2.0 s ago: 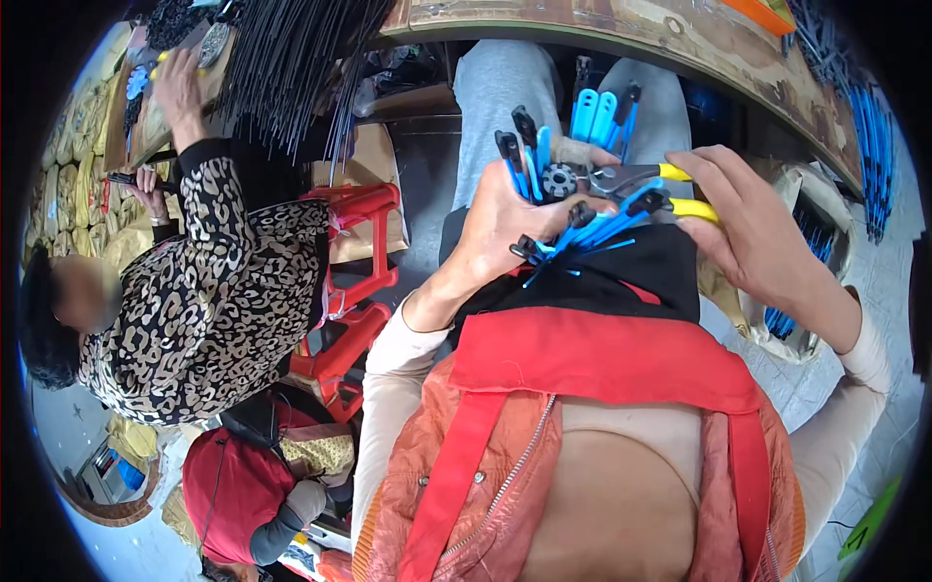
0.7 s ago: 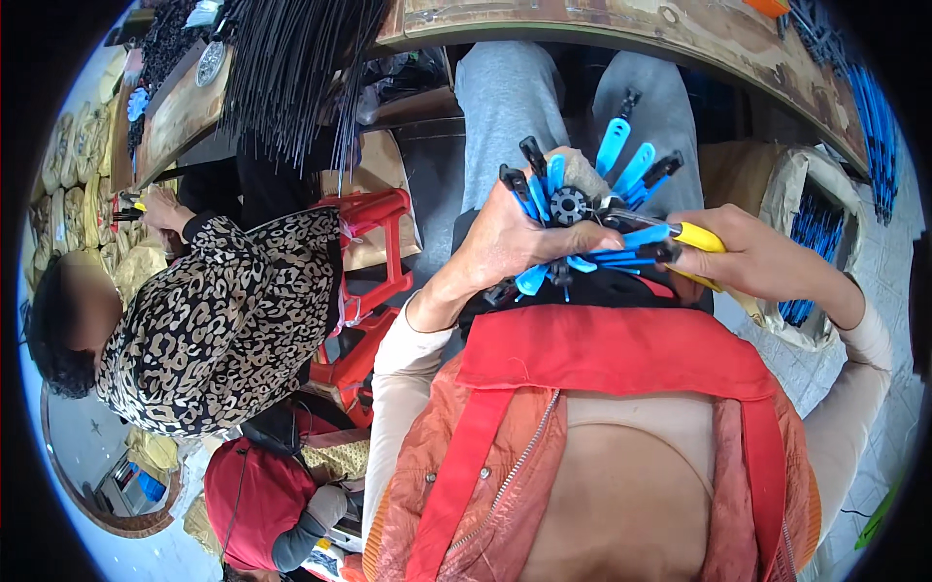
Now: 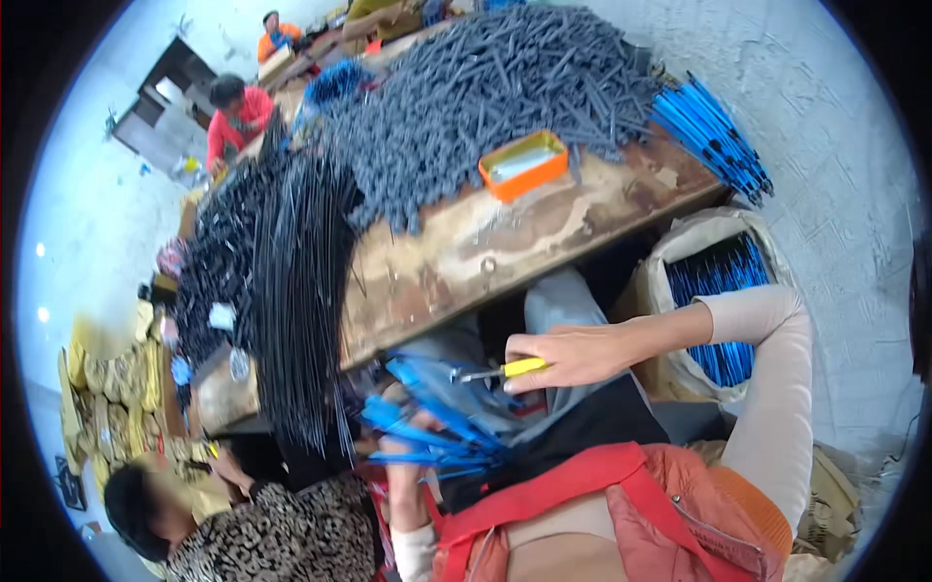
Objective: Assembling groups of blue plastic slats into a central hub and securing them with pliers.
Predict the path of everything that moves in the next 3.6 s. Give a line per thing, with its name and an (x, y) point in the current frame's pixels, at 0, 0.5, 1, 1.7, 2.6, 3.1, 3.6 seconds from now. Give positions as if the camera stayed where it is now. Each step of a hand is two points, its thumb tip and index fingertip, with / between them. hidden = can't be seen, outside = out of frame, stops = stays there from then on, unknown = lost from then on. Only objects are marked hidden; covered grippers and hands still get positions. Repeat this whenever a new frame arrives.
yellow-handled pliers: (502, 372) (524, 231) (542, 227) stops
blue slat assembly with gray hub: (434, 425) (491, 271) (715, 115) (723, 126) hidden hidden hidden
left hand: (424, 416)/(410, 400) (423, 221)/(431, 197) (601, 171)/(606, 167) (624, 243)/(630, 239) (682, 385)/(673, 373) (694, 354)/(701, 345) (682, 254)/(682, 244)
right hand: (515, 388)/(524, 363) (583, 251)/(559, 224) (748, 178)/(749, 139) (721, 180)/(718, 140) (722, 310)/(727, 307) (754, 296)/(750, 298) (706, 294)/(694, 297)

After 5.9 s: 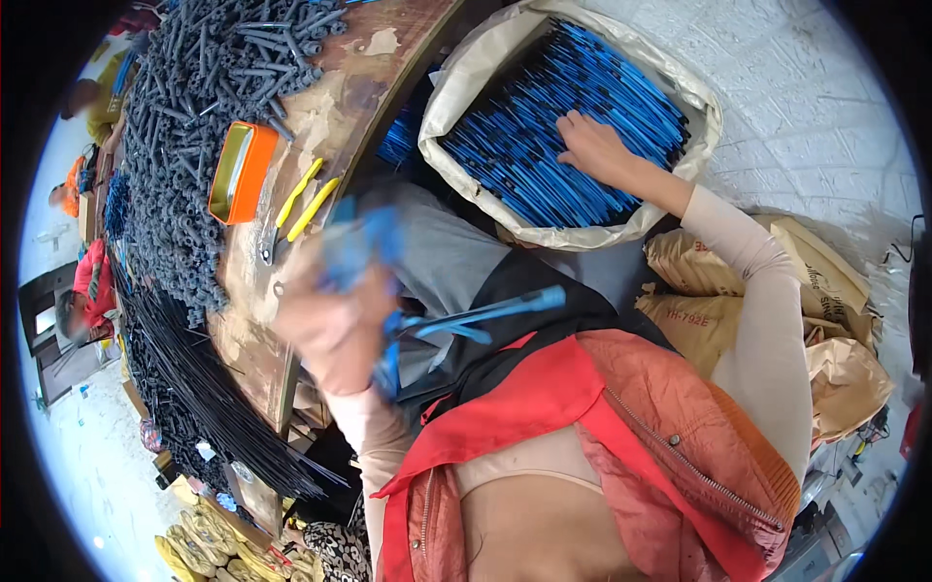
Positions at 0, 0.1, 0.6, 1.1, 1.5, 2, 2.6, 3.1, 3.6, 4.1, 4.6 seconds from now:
bunch of blue slats with black tips: (376, 284) (445, 245) (426, 201) (456, 198) (401, 242) (399, 224) (427, 209) (425, 194) (415, 176) (393, 180) (402, 212)
left hand: (362, 299)/(355, 256) (444, 215)/(459, 188) (403, 145)/(417, 130) (453, 142)/(464, 128) (395, 211)/(397, 180) (378, 200)/(380, 175) (400, 177)/(403, 157) (410, 150)/(407, 135) (413, 126)/(401, 123) (361, 146)/(374, 125) (403, 188)/(391, 182)
right hand: (564, 155)/(565, 134) (562, 157)/(562, 136) (581, 76)/(572, 81) (531, 128)/(515, 133) (505, 194)/(512, 170) (545, 162)/(541, 144) (590, 63)/(585, 72) (519, 70)/(527, 83) (502, 112)/(483, 89) (431, 175)/(432, 200) (474, 233)/(477, 228)

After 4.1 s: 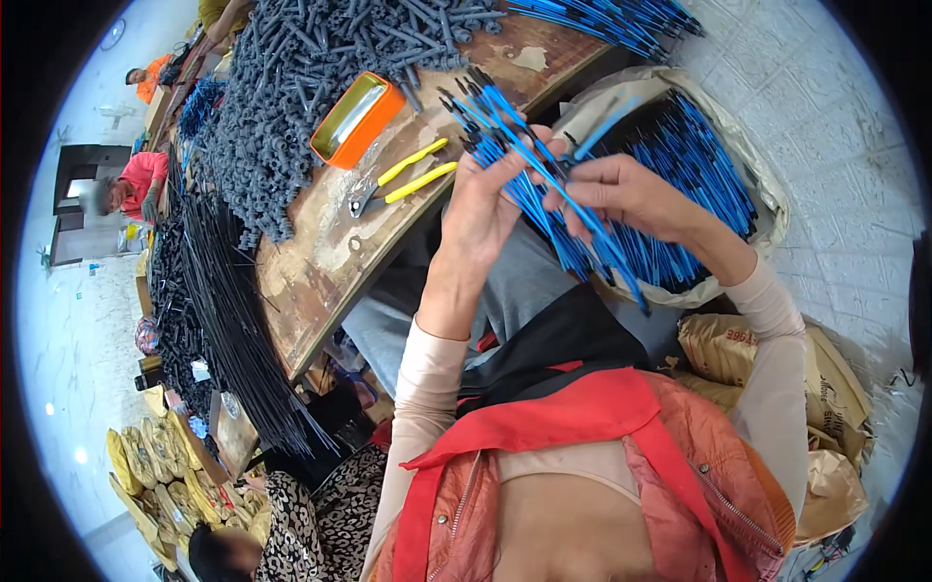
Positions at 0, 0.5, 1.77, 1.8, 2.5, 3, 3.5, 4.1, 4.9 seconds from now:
bunch of blue slats with black tips: (533, 180) (524, 211) (478, 202) (477, 206) (513, 210) (553, 197) (509, 297) (485, 231) (381, 352)
left hand: (520, 140)/(532, 127) (535, 191)/(524, 181) (493, 181)/(488, 171) (485, 183)/(482, 174) (499, 174)/(507, 157) (599, 187)/(592, 168) (480, 348)/(501, 319) (521, 208)/(496, 172) (374, 336)/(363, 312)
right hand: (570, 191)/(555, 211) (577, 254)/(578, 251) (527, 230)/(525, 194) (524, 237)/(521, 195) (695, 190)/(692, 194) (622, 234)/(611, 237) (662, 199)/(669, 193) (602, 169)/(596, 165) (417, 321)/(416, 313)

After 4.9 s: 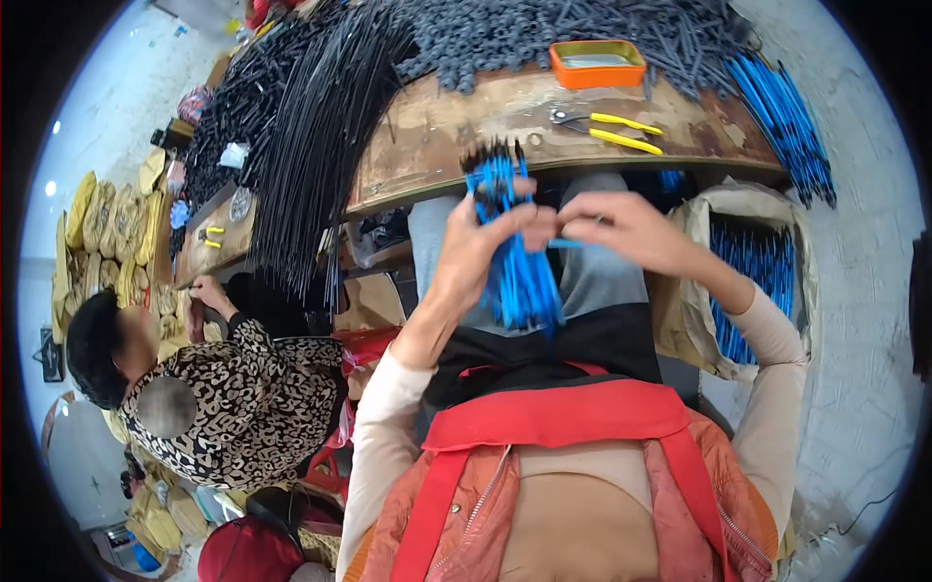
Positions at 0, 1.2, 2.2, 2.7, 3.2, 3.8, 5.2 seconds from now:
bunch of blue slats with black tips: (514, 237) (486, 202) (511, 252) (514, 252) (517, 260) (523, 262) (530, 214)
left hand: (533, 216)/(528, 192) (499, 183)/(518, 171) (522, 233)/(535, 228) (527, 232)/(539, 226) (530, 238)/(544, 232) (535, 241)/(550, 233) (536, 198)/(547, 186)
right hand: (574, 234)/(567, 229) (605, 62)/(601, 58) (557, 221)/(526, 194) (554, 214)/(526, 192) (549, 209)/(530, 193) (550, 214)/(512, 197) (597, 67)/(592, 61)

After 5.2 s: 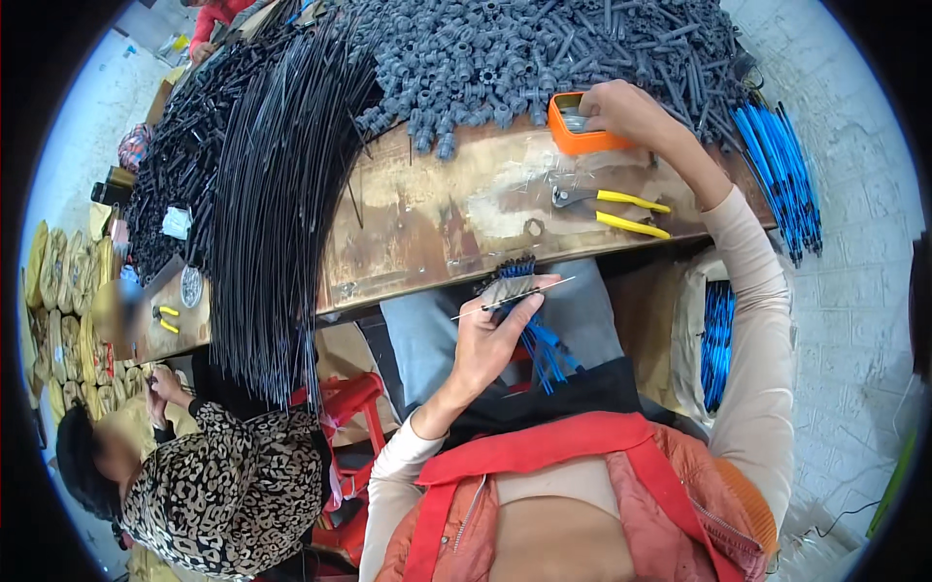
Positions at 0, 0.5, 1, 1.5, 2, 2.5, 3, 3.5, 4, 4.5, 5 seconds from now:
bunch of blue slats with black tips: (532, 320) (524, 329) (501, 301) stops
thin metal wire: (513, 298) (513, 292) (481, 261) (485, 265) (483, 261) (486, 257) (481, 256) (483, 257) (482, 254) (487, 257) (491, 256)
left hand: (538, 301)/(549, 285) (543, 295)/(552, 278) (518, 280)/(529, 265) (517, 281)/(529, 266) (519, 282)/(530, 266) (522, 278)/(534, 264) (518, 278)/(531, 264) (519, 280)/(533, 266) (518, 277)/(531, 263) (522, 279)/(536, 263) (524, 283)/(536, 266)
right hand: (593, 114)/(587, 105) (592, 93)/(582, 84) (565, 247)/(533, 227) (557, 246)/(527, 229) (560, 240)/(535, 225) (572, 241)/(543, 224) (569, 240)/(544, 228) (558, 247)/(537, 227) (554, 246)/(524, 227) (565, 248)/(529, 230) (562, 250)/(521, 232)

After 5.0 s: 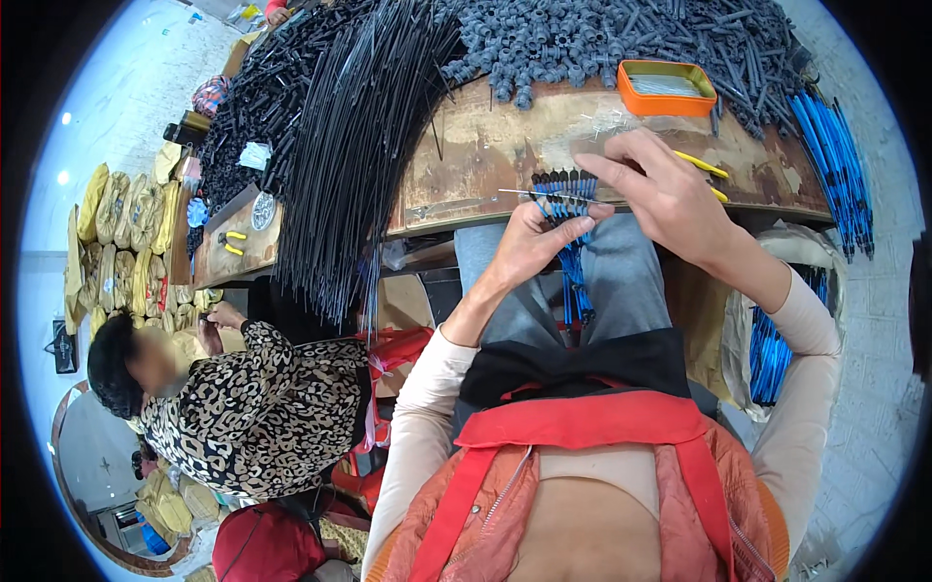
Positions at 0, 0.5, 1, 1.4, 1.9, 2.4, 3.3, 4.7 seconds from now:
bunch of blue slats with black tips: (569, 242) (569, 242) (566, 237) (570, 240) (575, 239) (576, 251) (516, 288) (560, 225)
thin metal wire: (559, 195) (562, 193) (554, 186) (558, 189) (564, 190) (536, 204) (450, 249) (543, 164)
thin metal wire: (577, 160) (571, 163) (605, 156) (604, 159) (595, 160) (577, 163) (446, 181) (561, 144)
left hand: (588, 223)/(601, 210) (592, 224)/(604, 210) (588, 217)/(601, 205) (592, 220)/(606, 209) (597, 222)/(609, 208) (604, 230)/(616, 204) (547, 274)/(549, 237) (585, 210)/(588, 193)
right hand: (625, 186)/(587, 159) (621, 182)/(583, 159) (662, 161)/(640, 140) (659, 171)/(638, 152) (650, 161)/(631, 147) (678, 164)/(666, 129) (612, 238)/(546, 253) (555, 195)/(539, 186)

